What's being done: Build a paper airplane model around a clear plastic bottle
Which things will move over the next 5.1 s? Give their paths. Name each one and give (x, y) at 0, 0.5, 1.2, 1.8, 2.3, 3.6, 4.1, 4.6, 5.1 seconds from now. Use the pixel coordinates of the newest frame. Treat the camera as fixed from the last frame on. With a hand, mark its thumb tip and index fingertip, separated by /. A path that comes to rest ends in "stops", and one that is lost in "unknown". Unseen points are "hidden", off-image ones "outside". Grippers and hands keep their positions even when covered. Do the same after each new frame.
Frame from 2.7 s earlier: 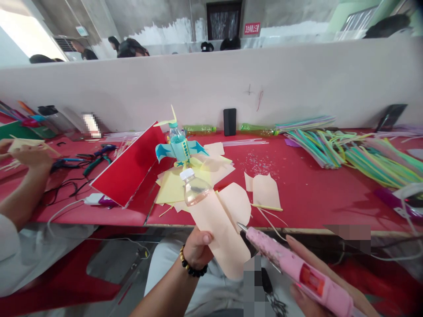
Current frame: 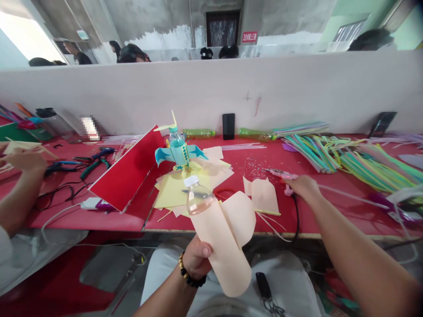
clear bottle wrapped in peach paper with wing: (218, 238) (228, 246) (230, 249) (229, 245) (228, 244) (226, 243) (227, 241) (222, 236) (226, 229)
left hand: (210, 256)/(231, 220) (219, 266)/(236, 238) (220, 259)/(242, 235) (220, 257)/(242, 239) (221, 256)/(240, 226) (223, 257)/(235, 235) (224, 256)/(237, 234) (215, 246)/(229, 224) (223, 238)/(236, 216)

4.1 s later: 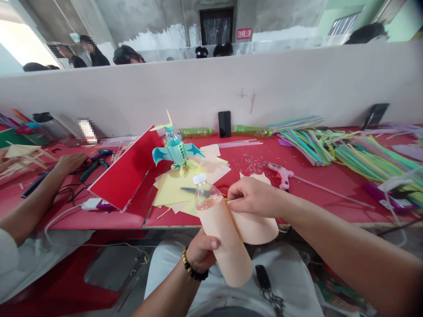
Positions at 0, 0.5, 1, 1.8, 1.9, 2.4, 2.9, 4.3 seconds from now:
clear bottle wrapped in peach paper with wing: (222, 232) (216, 227) (222, 222) (225, 227) stops
left hand: (219, 245)/(232, 226) (211, 237)/(225, 216) (219, 229)/(232, 209) (225, 236)/(236, 216) (226, 236)/(236, 215) (229, 236)/(237, 213) (230, 237)/(238, 212) (223, 224)/(232, 218)
right hand: (233, 207)/(237, 210) (260, 218)/(257, 200) (233, 264)/(241, 213) (232, 254)/(229, 216) (234, 252)/(229, 215) (237, 244)/(230, 219) (237, 242)/(232, 222) (251, 221)/(247, 229)

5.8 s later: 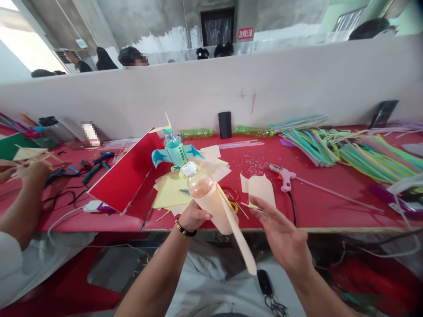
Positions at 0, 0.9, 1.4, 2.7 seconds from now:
clear bottle wrapped in peach paper with wing: (210, 201) (221, 197) (220, 192) (227, 185)
left hand: (212, 217)/(218, 198) (221, 215)/(225, 195) (222, 208)/(226, 193) (228, 189)/(230, 175)
right hand: (297, 233)/(260, 202) (238, 193)/(235, 196) (237, 186)/(232, 188) (274, 181)/(271, 178)

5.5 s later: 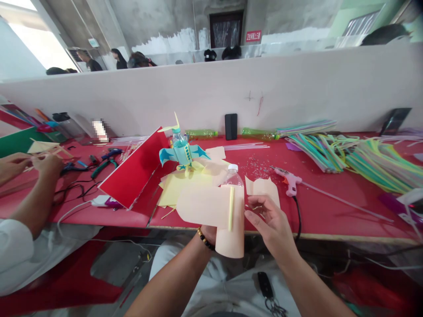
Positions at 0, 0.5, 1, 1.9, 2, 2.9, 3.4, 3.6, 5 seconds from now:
clear bottle wrapped in peach paper with wing: hidden (235, 210) (238, 213) (227, 201) (226, 198) (231, 203) (221, 199) (222, 202) (226, 197)
peach paper wing with yellow straw: (266, 190) (266, 190) (266, 190) (266, 190) (266, 190) (267, 195) (267, 197) (267, 196) (252, 189)
right hand: (248, 211)/(250, 202) (258, 205)/(253, 203) (257, 206)/(254, 206) (298, 184)/(285, 187) (295, 200)/(283, 196) (262, 196)/(253, 195) (275, 211)/(272, 208) (275, 212)/(272, 213) (250, 219)/(244, 216)

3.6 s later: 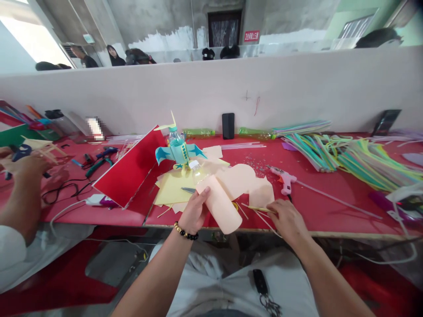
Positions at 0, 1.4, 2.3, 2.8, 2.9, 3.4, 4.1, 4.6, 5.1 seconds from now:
clear bottle wrapped in peach paper with wing: (217, 200) (221, 196) (231, 208) (229, 206) (229, 205) (228, 204) (227, 201) stops
peach paper wing with yellow straw: (262, 195) (246, 187) (271, 249) (250, 264) (249, 263) (248, 263) (254, 262) (249, 262) (246, 259)
left hand: (209, 188)/(212, 182) (234, 213)/(225, 187) (234, 231)/(224, 199) (236, 227)/(230, 201) (237, 223)/(230, 197) (237, 221)/(231, 200) (234, 214)/(224, 189) (235, 219)/(224, 191) (236, 215)/(227, 192)
right hand: (270, 210)/(266, 211) (244, 216)/(239, 213) (256, 229)/(253, 223) (250, 229)/(249, 230) (250, 227)/(249, 229) (252, 225)/(249, 227) (252, 224)/(247, 220) stops

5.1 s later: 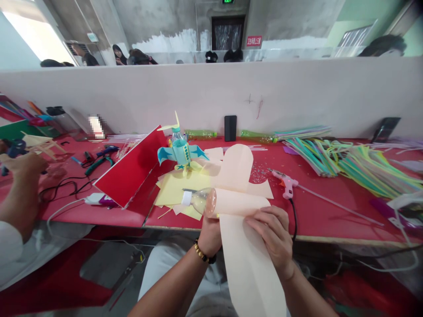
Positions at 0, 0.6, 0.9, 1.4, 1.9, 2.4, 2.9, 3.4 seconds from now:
clear bottle wrapped in peach paper with wing: (229, 203) (231, 200) (229, 199) (227, 197) (241, 195) (247, 191) (241, 192) (243, 187)
peach paper wing with yellow straw: (251, 264) (245, 249) (243, 248) (249, 245) (316, 213) (302, 203) (281, 217) (259, 230)
left hand: (239, 218)/(230, 194) (223, 211)/(231, 198) (226, 211)/(230, 196) (218, 203)/(221, 191) (229, 197)/(225, 184) (234, 186)/(236, 185) (215, 199)/(213, 193) (247, 200)/(243, 205)
right hand: (256, 230)/(248, 222) (253, 222)/(246, 216) (251, 220)/(244, 214) (253, 221)/(246, 212) (276, 202)/(284, 193) (274, 197)/(279, 192) (268, 205)/(267, 201) (269, 210)/(262, 202)

